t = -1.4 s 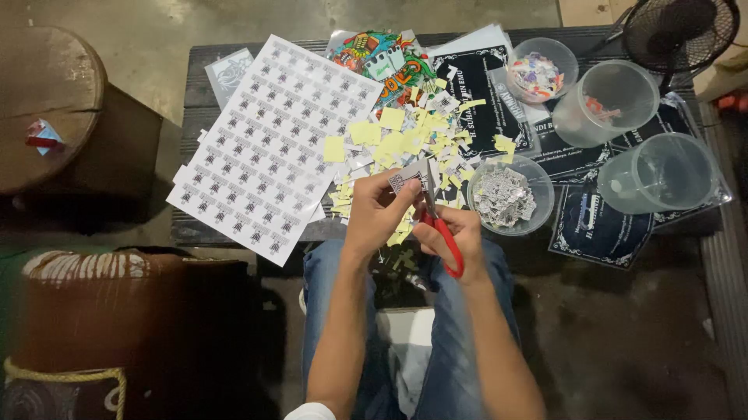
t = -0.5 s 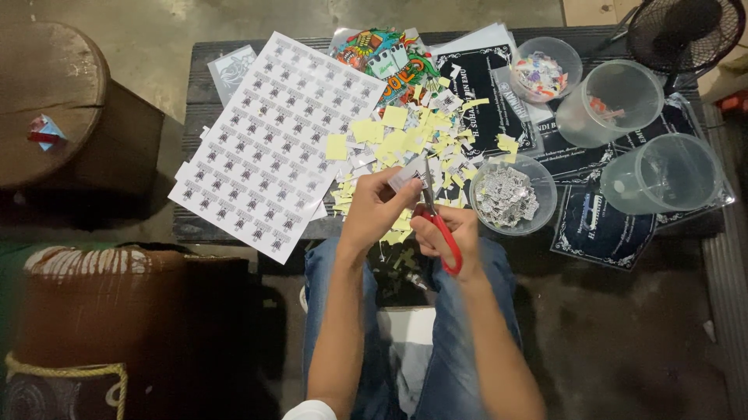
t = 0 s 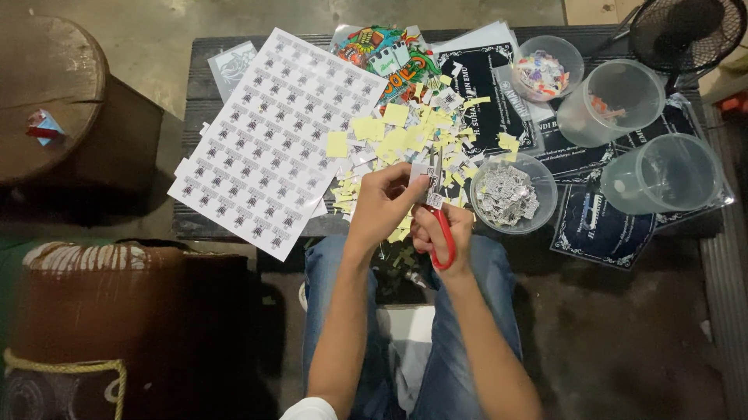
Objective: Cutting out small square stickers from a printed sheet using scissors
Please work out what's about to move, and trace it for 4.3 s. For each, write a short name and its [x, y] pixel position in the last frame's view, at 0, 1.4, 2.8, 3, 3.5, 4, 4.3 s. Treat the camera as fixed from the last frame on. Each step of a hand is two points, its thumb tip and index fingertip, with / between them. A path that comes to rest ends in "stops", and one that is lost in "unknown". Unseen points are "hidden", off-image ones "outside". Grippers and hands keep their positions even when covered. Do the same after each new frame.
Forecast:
small black-and-white printed sticker: [425, 184] [404, 178] [396, 171] [401, 162] [407, 155] stops
left hand: [425, 178]/[427, 183] [412, 181]/[416, 177] [410, 174]/[404, 157] [410, 164]/[392, 140] [409, 163]/[413, 175] [404, 160]/[410, 170] [402, 160]/[408, 174]

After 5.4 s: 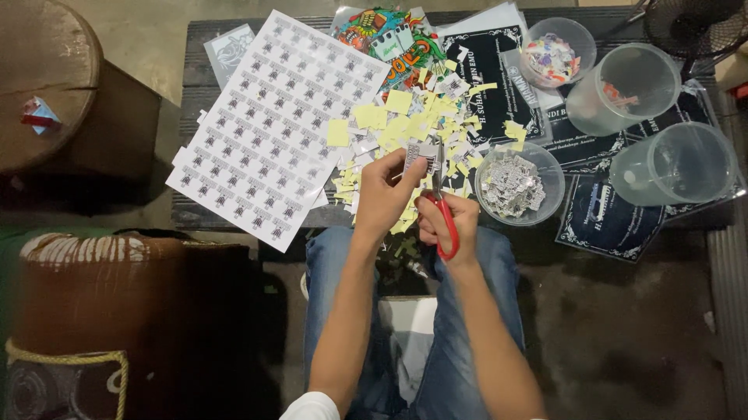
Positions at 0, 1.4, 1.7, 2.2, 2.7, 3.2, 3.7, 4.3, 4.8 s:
small black-and-white printed sticker: [423, 156] [406, 153] [414, 164] [412, 166] [415, 162] [411, 153] [385, 142] [430, 157] [432, 155]
left hand: [416, 164]/[418, 172] [407, 161]/[405, 178] [413, 170]/[410, 185] [411, 171]/[411, 186] [415, 169]/[414, 183] [410, 162]/[412, 173] [384, 147]/[394, 157] [428, 165]/[430, 185] [426, 165]/[430, 183]
right hand: [416, 199]/[430, 221] [405, 209]/[414, 195] [406, 210]/[416, 212] [413, 208]/[423, 219] [412, 210]/[419, 222] [409, 203]/[412, 212] [409, 205]/[430, 172] [423, 217]/[427, 220] [422, 212]/[429, 213]

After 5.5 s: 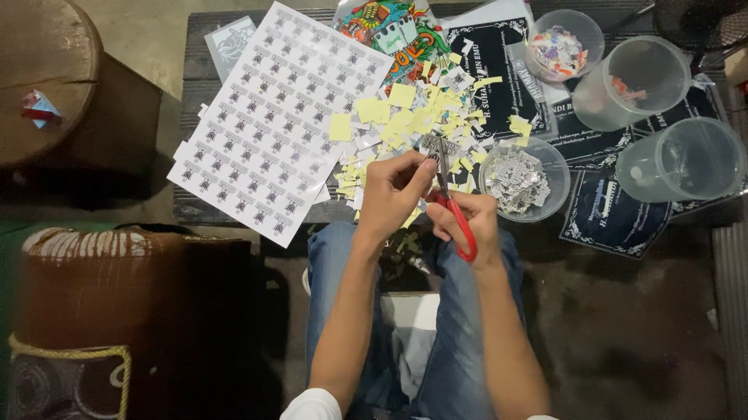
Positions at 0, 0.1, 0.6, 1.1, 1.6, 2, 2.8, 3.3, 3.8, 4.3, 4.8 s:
red-handled scissors: [446, 199] [447, 199] [444, 194] [445, 193] [439, 195] [442, 195] [441, 195] [440, 196] [445, 194] [460, 185] [440, 204]
small black-and-white printed sticker: [432, 149] [433, 149] [433, 147] [434, 150] [425, 152] [431, 154] [425, 164] [432, 162] [442, 167] [422, 174] [430, 188]
left hand: [437, 161]/[438, 180] [433, 161]/[435, 181] [429, 157]/[433, 167] [427, 159]/[430, 171] [418, 156]/[419, 171] [424, 155]/[423, 174] [427, 158]/[427, 159] [423, 155]/[428, 164] [433, 164]/[435, 167] [417, 164]/[422, 166] [425, 174]/[428, 175]
right hand: [425, 205]/[440, 225] [425, 205]/[440, 225] [425, 198]/[436, 225] [426, 197]/[435, 223] [418, 198]/[431, 225] [423, 197]/[432, 224] [421, 200]/[432, 222] [421, 199]/[427, 223] [426, 196]/[432, 222] [437, 179]/[439, 199] [423, 215]/[426, 206]

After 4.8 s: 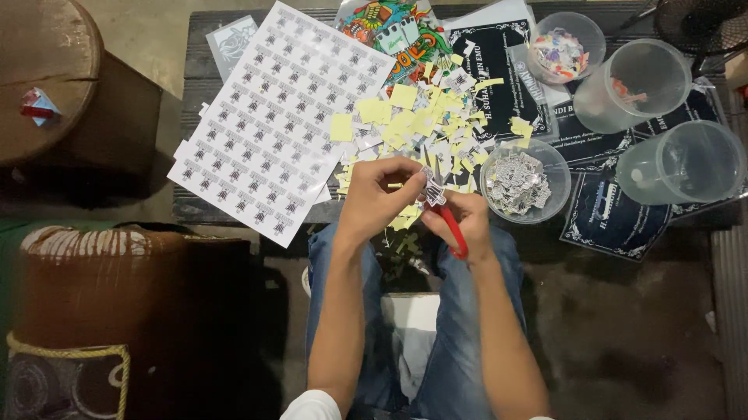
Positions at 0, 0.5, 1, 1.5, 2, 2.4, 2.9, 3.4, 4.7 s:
red-handled scissors: [441, 204] [444, 206] [443, 207] [444, 201] [439, 198] [439, 197] [443, 195] [471, 188] [448, 203]
small black-and-white printed sticker: [431, 188] [435, 190] [432, 189] [433, 182] [413, 168] [411, 164] [421, 166] [422, 173] [422, 178]
left hand: [427, 174]/[429, 176] [429, 176]/[431, 176] [427, 174]/[429, 174] [426, 165]/[429, 170] [423, 159]/[423, 162] [423, 157]/[424, 162] [431, 160]/[430, 163] [437, 173]/[430, 177] [432, 178]/[432, 174]
right hand: [423, 216]/[427, 207] [422, 214]/[426, 220] [422, 212]/[431, 226] [427, 205]/[436, 226] [423, 203]/[434, 224] [421, 202]/[431, 224] [424, 199]/[431, 225] [440, 184]/[439, 184] [429, 211]/[433, 199]

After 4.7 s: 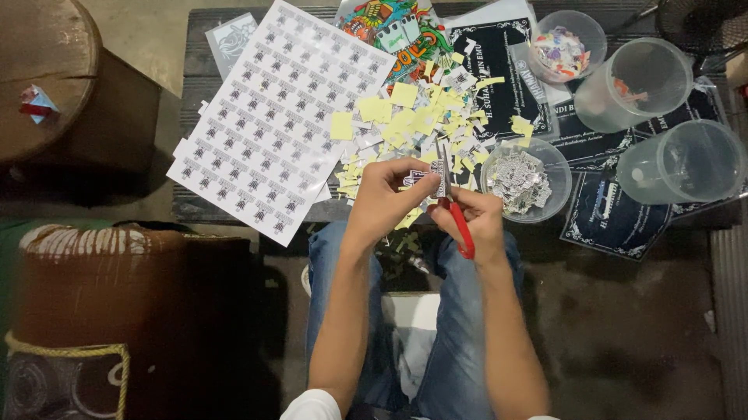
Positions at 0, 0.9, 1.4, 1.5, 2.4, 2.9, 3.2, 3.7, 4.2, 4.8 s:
red-handled scissors: [450, 202] [447, 200] [445, 200] [451, 199] [449, 206] [449, 208] [449, 208] [467, 180] [557, 188] [504, 161]
small black-and-white printed sticker: [424, 176] [429, 175] [424, 177] [421, 178] [416, 184] [414, 185] [411, 187] [426, 186] [528, 183] hidden
left hand: [434, 177]/[434, 173] [434, 163]/[438, 163] [429, 163]/[432, 165] [427, 164]/[429, 164] [427, 175]/[433, 170] [426, 178]/[430, 176] [423, 181]/[427, 179] [432, 174]/[435, 171] [366, 152]/[368, 148] [425, 163]/[422, 140]
right hand: [431, 210]/[435, 198] [426, 202]/[435, 225] [427, 202]/[437, 222] [429, 205]/[433, 207] [429, 216]/[431, 212] [431, 218]/[435, 216] [430, 220]/[433, 213] [434, 186]/[445, 166] [532, 182]/[544, 174] [491, 148]/[494, 146]

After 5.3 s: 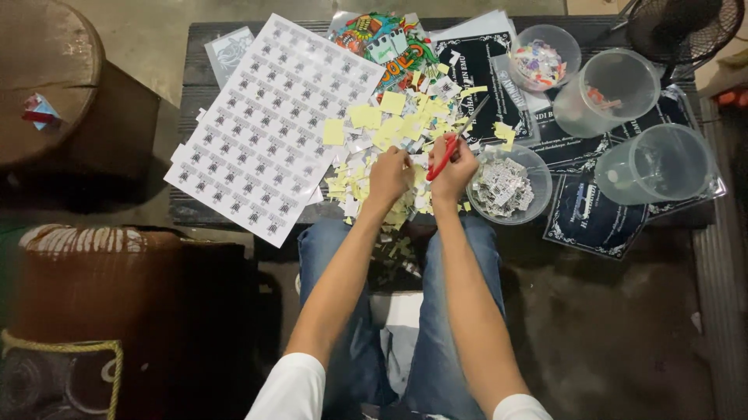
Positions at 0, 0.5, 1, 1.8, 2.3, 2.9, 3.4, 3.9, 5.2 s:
red-handled scissors: [455, 140] [436, 147] [444, 137] [489, 142] [486, 151] [447, 186] [446, 178] [450, 171] [442, 177]
small black-and-white printed sticker: hidden [412, 164] [416, 143] [436, 147] [437, 145] [417, 131] [424, 132] [429, 125] [419, 130]
left hand: [411, 170]/[407, 167] [407, 150]/[407, 147] [418, 148]/[412, 139] [441, 164]/[441, 156] [444, 150]/[442, 144] [430, 138]/[412, 157] [437, 142]/[421, 164] [432, 142]/[431, 152] [421, 147]/[416, 156]
right hand: [438, 140]/[440, 139] [413, 141]/[421, 142] [416, 141]/[429, 132] [451, 138]/[465, 122] [451, 149]/[467, 132] [415, 193]/[425, 169] [415, 183]/[424, 169] [425, 175]/[429, 171] [422, 179]/[429, 200]

